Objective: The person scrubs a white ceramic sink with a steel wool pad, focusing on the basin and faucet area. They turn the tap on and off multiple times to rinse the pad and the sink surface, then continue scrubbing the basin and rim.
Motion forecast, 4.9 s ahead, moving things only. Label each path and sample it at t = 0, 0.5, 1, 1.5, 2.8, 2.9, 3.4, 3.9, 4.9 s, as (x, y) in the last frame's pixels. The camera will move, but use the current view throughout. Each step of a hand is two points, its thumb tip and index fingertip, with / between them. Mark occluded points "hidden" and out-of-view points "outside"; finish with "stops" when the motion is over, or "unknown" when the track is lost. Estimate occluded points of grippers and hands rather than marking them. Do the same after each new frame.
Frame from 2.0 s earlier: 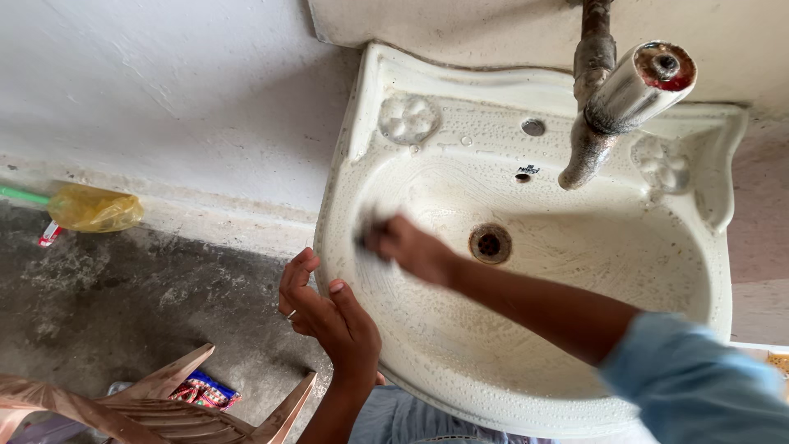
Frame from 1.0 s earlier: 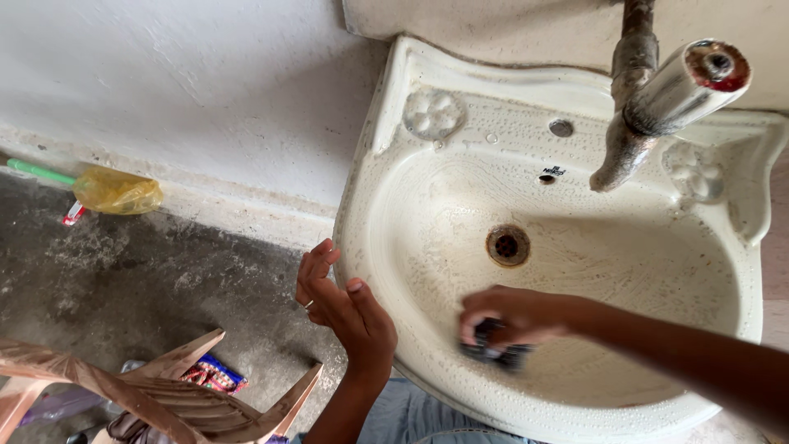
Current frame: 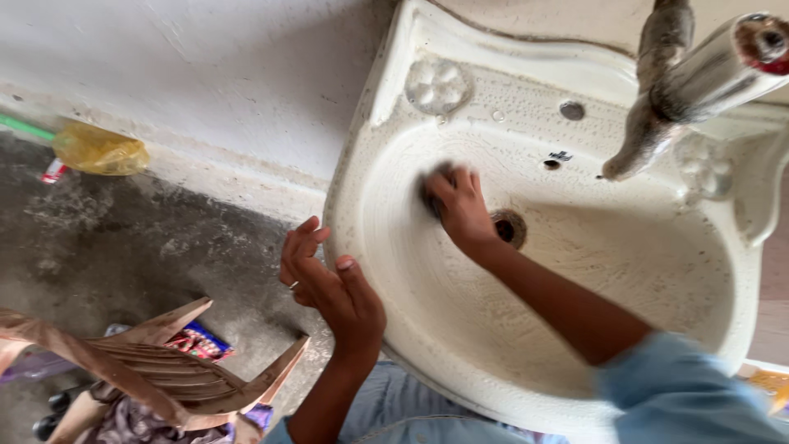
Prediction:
dark steel wool pad: (436, 191) (463, 268) (609, 317) (555, 318) (543, 327) (640, 264) (560, 370) (637, 303) (501, 214)
left hand: (346, 255)/(330, 228) (348, 250)/(336, 229) (395, 245)/(379, 224) (429, 258)/(432, 253) (412, 264)/(414, 257) (412, 265)/(414, 257) (408, 263)/(409, 255) (407, 265)/(411, 254) (401, 265)/(405, 250)
right hand: (449, 206)/(430, 193) (470, 242)/(462, 259) (582, 323)/(574, 321) (518, 287)/(517, 286) (527, 317)/(512, 298) (602, 289)/(582, 269) (568, 374)/(551, 357) (617, 307)/(608, 294) (518, 230)/(495, 200)

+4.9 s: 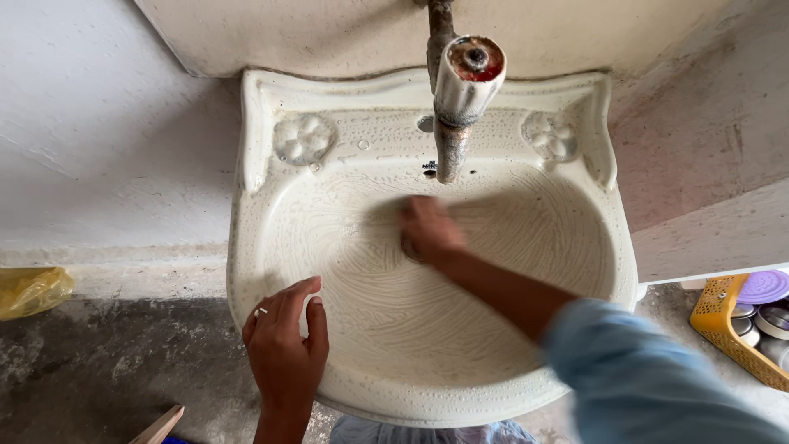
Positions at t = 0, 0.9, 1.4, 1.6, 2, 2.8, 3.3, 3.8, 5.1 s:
dark steel wool pad: (414, 220) (497, 178) (503, 103) (550, 113) (341, 147) (526, 116) (457, 210) (452, 225) (419, 215)
left hand: (313, 299)/(314, 284) (303, 301)/(310, 282) (299, 306)/(306, 290) (298, 309)/(310, 296) (300, 312)/(312, 301) (297, 308)/(306, 301) outside/(501, 15) (481, 39)/(482, 38) (412, 205)/(415, 199)
right hand: (433, 229)/(405, 208) (521, 202)/(498, 205) (478, 120)/(478, 122) (548, 140)/(547, 110) (355, 160)/(343, 141) (516, 140)/(524, 109) (473, 194)/(454, 176) (458, 193)/(440, 180) (439, 212)/(429, 190)

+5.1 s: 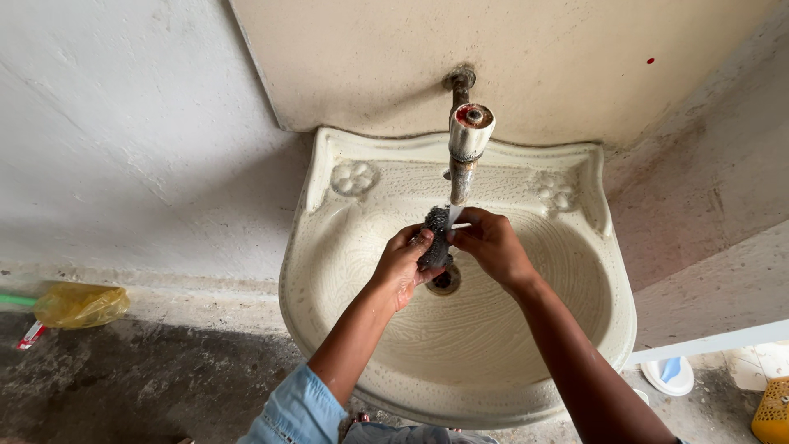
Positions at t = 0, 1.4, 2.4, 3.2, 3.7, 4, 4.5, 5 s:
dark steel wool pad: (435, 239) (386, 254) (330, 267) (441, 250) (427, 234) (436, 241) (480, 229) (475, 300)
left hand: (430, 232)/(434, 230) (394, 232)/(399, 234) (352, 237)/(350, 241) (437, 221)/(448, 227) (423, 217)/(439, 227) (428, 223)/(448, 237) (438, 220)/(444, 228) (439, 230)/(456, 235)
right hand: (451, 235)/(444, 219) (431, 199)/(424, 218) (411, 251)/(401, 257) (462, 241)/(459, 228) (438, 221)/(443, 220) (442, 231)/(450, 229) (455, 241)/(458, 230) (466, 256)/(468, 247)

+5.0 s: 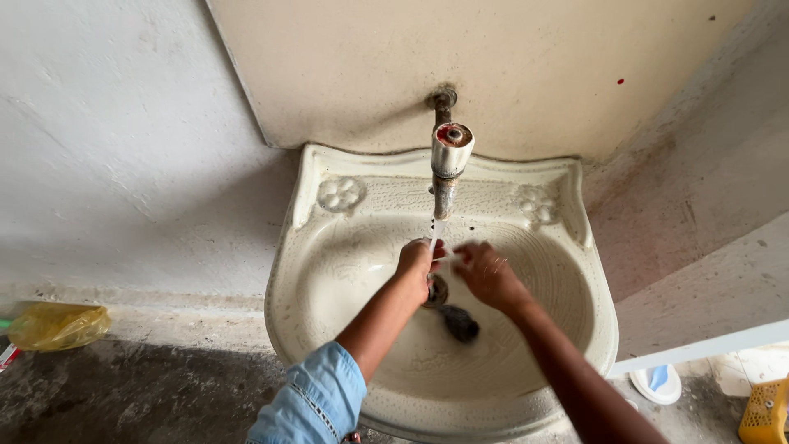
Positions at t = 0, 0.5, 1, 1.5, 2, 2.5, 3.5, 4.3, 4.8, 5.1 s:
left hand: (426, 241)/(442, 246) (404, 230)/(428, 233) (416, 233)/(434, 234) (493, 221)/(484, 192) (488, 132)/(480, 116) (396, 158)/(407, 168) (436, 223)/(442, 246) (431, 246)/(443, 253) stops
right hand: (452, 266)/(454, 257) (438, 239)/(429, 236) (440, 238)/(430, 239) (507, 155)/(497, 152) (487, 188)/(468, 176) (425, 142)/(458, 144) (416, 165)/(434, 140) (425, 167)/(450, 147) (435, 185)/(422, 162) (419, 142)/(461, 145)

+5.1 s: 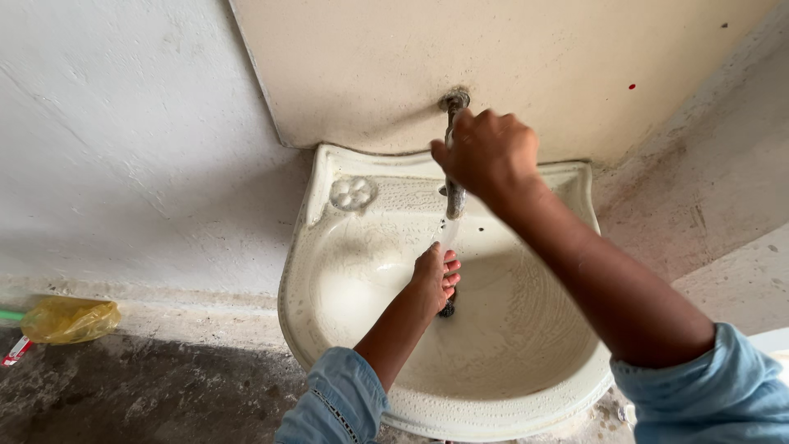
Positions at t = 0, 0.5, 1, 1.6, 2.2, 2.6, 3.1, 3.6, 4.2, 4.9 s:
left hand: (438, 246)/(454, 257) (435, 243)/(458, 247) (424, 236)/(442, 243) (527, 179)/(532, 178) (423, 239)/(444, 244) (404, 206)/(420, 211) (440, 240)/(452, 247) (379, 184)/(381, 179) (408, 224)/(416, 225) (349, 235)/(354, 229)
right hand: (438, 145)/(479, 150) (480, 202)/(482, 197) (453, 245)/(445, 244) (559, 194)/(540, 186) (455, 246)/(444, 246) (430, 210)/(419, 205) (466, 257)/(457, 249) (408, 183)/(393, 175) (451, 231)/(444, 231) (433, 220)/(428, 218)

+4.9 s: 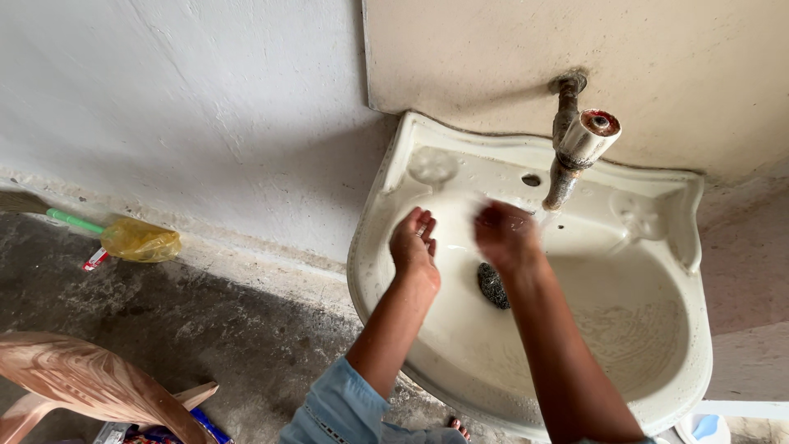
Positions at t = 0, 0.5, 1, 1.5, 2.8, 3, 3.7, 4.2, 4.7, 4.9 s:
left hand: (412, 216)/(418, 210) (367, 223)/(373, 208) (339, 245)/(343, 224) (358, 226)/(364, 210) (404, 290)/(399, 274) (421, 303)/(412, 300) (449, 336)/(432, 332) (470, 335)/(455, 334) (527, 417)/(504, 387) (511, 384)/(522, 322)
right hand: (500, 213)/(495, 209) (518, 229)/(513, 224) (538, 226)/(530, 218) (523, 229)/(512, 222) (505, 225)/(512, 231) (452, 269)/(430, 274) (484, 287)/(463, 293) (491, 272)/(483, 290) (524, 229)/(529, 240) (511, 309)/(488, 318)

